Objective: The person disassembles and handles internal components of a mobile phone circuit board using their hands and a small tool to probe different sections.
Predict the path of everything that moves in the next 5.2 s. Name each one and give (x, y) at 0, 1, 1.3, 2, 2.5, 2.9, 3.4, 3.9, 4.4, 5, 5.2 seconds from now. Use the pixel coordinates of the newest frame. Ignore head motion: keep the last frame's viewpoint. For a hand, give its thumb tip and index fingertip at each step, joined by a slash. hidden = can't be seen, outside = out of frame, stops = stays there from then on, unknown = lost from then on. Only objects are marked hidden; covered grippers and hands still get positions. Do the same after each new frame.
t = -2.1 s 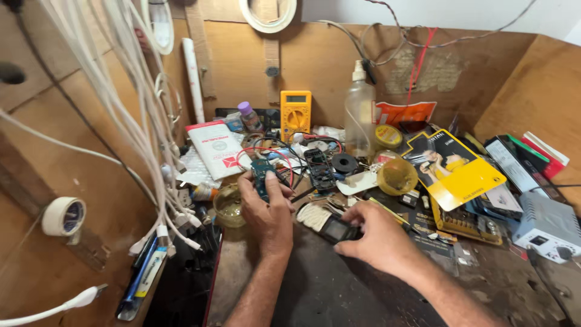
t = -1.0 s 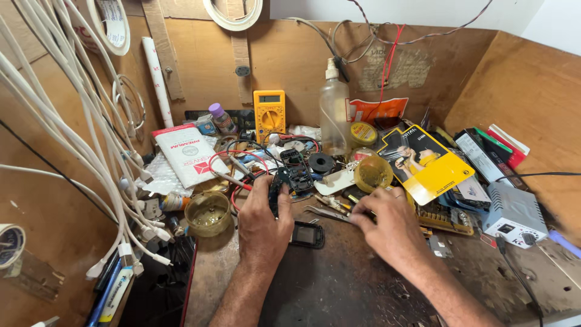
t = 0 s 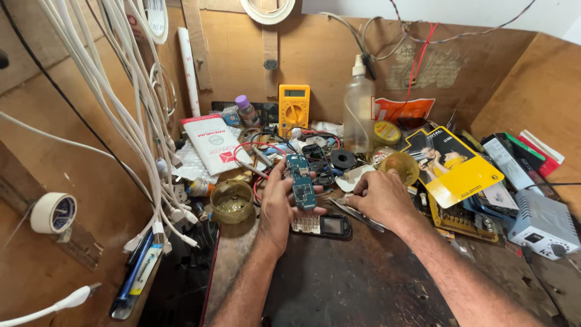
blue-green phone circuit board: (301, 182) (308, 169) (310, 172) (296, 169) (296, 180) (293, 178) (296, 181) stops
small silver metal shield cover: hidden (359, 154) (323, 165) (319, 176) (319, 178) (325, 172) (314, 183) (312, 183) (312, 183) (310, 185) (315, 183)
left hand: (287, 179)/(291, 155) (301, 185)/(296, 166) (301, 187)/(300, 170) (304, 191)/(298, 165) (287, 174)/(295, 172) (297, 179)/(288, 167) stops
right hand: (345, 202)/(360, 196) (362, 156)/(363, 144) (331, 168)/(327, 162) (328, 178)/(323, 161) (321, 186)/(318, 167) (332, 174)/(329, 160) (316, 193)/(313, 171) (313, 196)/(312, 174) (313, 195)/(312, 174) (313, 197)/(312, 176) (317, 194)/(317, 175)

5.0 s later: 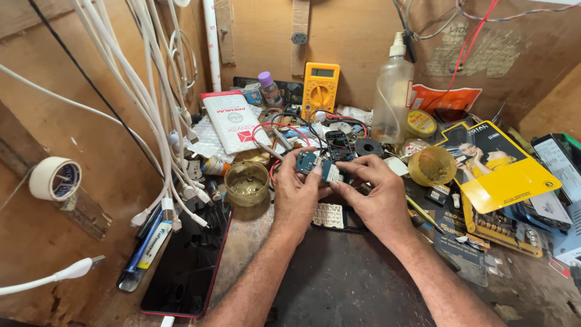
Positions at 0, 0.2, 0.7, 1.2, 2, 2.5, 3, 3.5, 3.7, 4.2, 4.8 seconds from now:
left hand: (319, 169)/(314, 150) (317, 169)/(312, 150) (318, 170)/(315, 150) (318, 170)/(314, 151) (318, 169)/(314, 151) (318, 170)/(314, 152) (319, 171)/(315, 152) (326, 175)/(305, 157) (325, 175)/(309, 158) (327, 175)/(313, 160) (332, 177)/(316, 154)
right hand: (336, 187)/(337, 164) (340, 184)/(343, 163) (336, 187)/(338, 164) (336, 187)/(337, 165) (336, 188)/(337, 166) (335, 188)/(336, 165) (336, 188)/(336, 167) (332, 189)/(331, 168) (336, 184)/(338, 162) (339, 178)/(336, 172) (346, 177)/(346, 171)

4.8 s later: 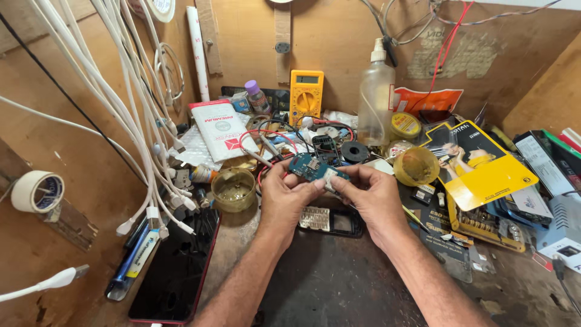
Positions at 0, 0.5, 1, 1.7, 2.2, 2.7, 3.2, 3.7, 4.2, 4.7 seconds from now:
small silver metal shield cover: (330, 179) (332, 181) (327, 179) (326, 182) (331, 190) (330, 187) (325, 191) (325, 180) (328, 183) (329, 183)
left hand: (320, 182)/(304, 159) (316, 176)/(309, 152) (309, 171)/(306, 155) (310, 173)/(305, 154) (311, 171)/(309, 161) (328, 181)/(329, 180) (314, 168)/(317, 169) (308, 169)/(307, 172) stops
right hand: (333, 181)/(334, 175) (339, 176)/(336, 172) (326, 191)/(331, 170) (327, 191)/(331, 172) (338, 178)/(334, 177) (341, 178)/(340, 178) (335, 181)/(331, 181) (322, 192)/(336, 172) (322, 193)/(338, 177) (336, 182)/(337, 175)

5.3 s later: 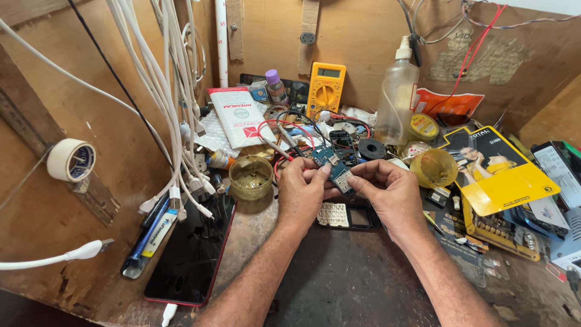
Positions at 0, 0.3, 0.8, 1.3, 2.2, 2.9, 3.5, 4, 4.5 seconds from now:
blue-green phone circuit board: (334, 168) (334, 169) (336, 169) (336, 168) (334, 170) (351, 163) (354, 166) (349, 167) (347, 166)
small silver metal shield cover: (344, 181) (344, 182) (345, 181) (346, 180) (344, 182) (356, 177) (354, 177) (349, 181) (345, 180)
left hand: (326, 165)/(324, 171) (326, 166)/(324, 169) (329, 166)/(325, 168) (330, 166)/(326, 168) (340, 178)/(330, 166) (341, 173)/(339, 166) (347, 175)/(346, 175) (345, 173)/(340, 177) (345, 180)/(337, 180)
right hand: (350, 180)/(352, 173) (351, 181)/(352, 175) (350, 179)/(352, 176) (350, 179)/(353, 175) (349, 178)/(348, 175) (367, 169)/(363, 169) (366, 170)/(364, 171) (360, 173)/(359, 173) (354, 177)/(354, 174)

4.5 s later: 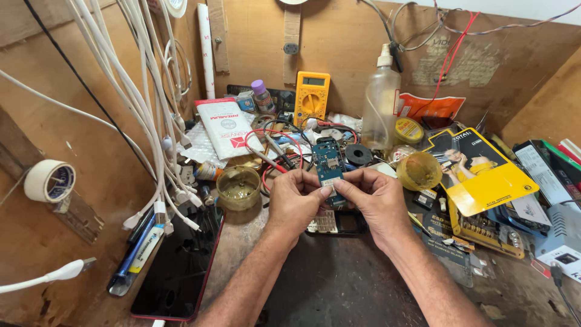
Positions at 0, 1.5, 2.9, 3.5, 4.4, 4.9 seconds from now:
blue-green phone circuit board: (331, 174) (372, 157) (364, 163) (331, 172) (329, 172) (335, 179)
black phone front housing with keypad: (337, 223) (337, 223) (314, 179) (320, 169) (326, 169) (331, 181)
small silver metal shield cover: (330, 187) (365, 171) (360, 175) (331, 182) (328, 184) (331, 194)
left hand: (330, 187)/(322, 187) (308, 162)/(311, 165) (317, 171)/(310, 155) (311, 166)/(316, 153) (315, 162)/(322, 150) (332, 171)/(327, 149)
right hand: (339, 184)/(339, 181) (379, 164)/(377, 168) (371, 166)/(369, 164) (342, 178)/(339, 174) (340, 175)/(345, 173) (344, 169)/(340, 166)

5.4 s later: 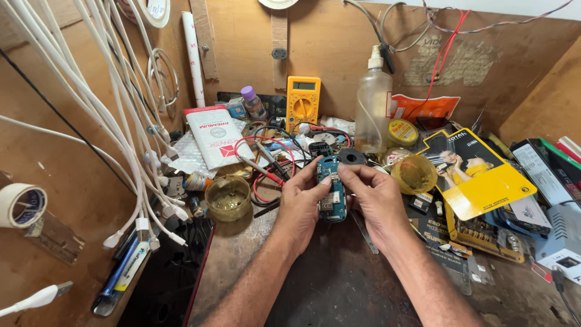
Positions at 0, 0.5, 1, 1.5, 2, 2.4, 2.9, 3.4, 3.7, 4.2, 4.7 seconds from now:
blue-green phone circuit board: (331, 189) (327, 192) (329, 195) (334, 201) (329, 192) (334, 167) (319, 169) (314, 172) (315, 171) (312, 171) (315, 187)
black phone front housing with keypad: (330, 191) (326, 193) (328, 196) (333, 202) (329, 198) (334, 170) (317, 171) (313, 175) (313, 174) (310, 174) (314, 189)
small silver metal shield cover: (327, 205) (322, 207) (322, 210) (326, 215) (324, 184) (321, 160) (309, 160) (308, 162) (307, 161) (305, 161) (307, 172)
left hand: (328, 179)/(326, 157) (331, 186)/(325, 158) (333, 191)/(333, 161) (343, 194)/(344, 170) (344, 203)/(337, 162) (326, 175)/(319, 151) (308, 166)/(311, 150) (304, 168)/(302, 144) (305, 169)/(301, 143) (303, 168)/(300, 143) (313, 176)/(312, 165)
right hand: (343, 171)/(339, 172) (346, 171)/(340, 175) (358, 166)/(343, 169) (352, 172)/(346, 168) (343, 182)/(338, 178) (363, 174)/(362, 160) (351, 177)/(348, 165) (337, 192)/(336, 179) (337, 192)/(334, 181) (331, 202)/(330, 183) (334, 186)/(334, 176)

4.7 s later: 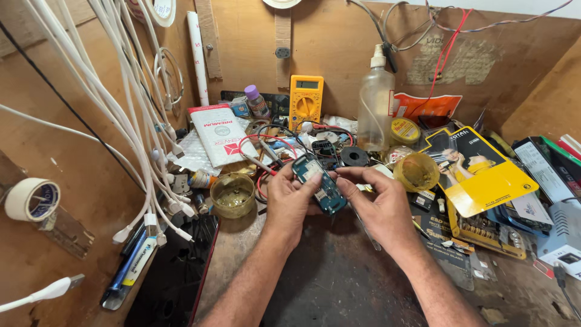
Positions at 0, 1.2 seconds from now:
blue-green phone circuit board: (320, 184) (340, 203)
black phone front housing with keypad: (319, 186) (339, 204)
small silver metal shield cover: (312, 170) (338, 189)
left hand: (318, 174)/(317, 164) (345, 196)/(343, 175)
right hand: (339, 184)/(339, 174) (344, 169)/(344, 170)

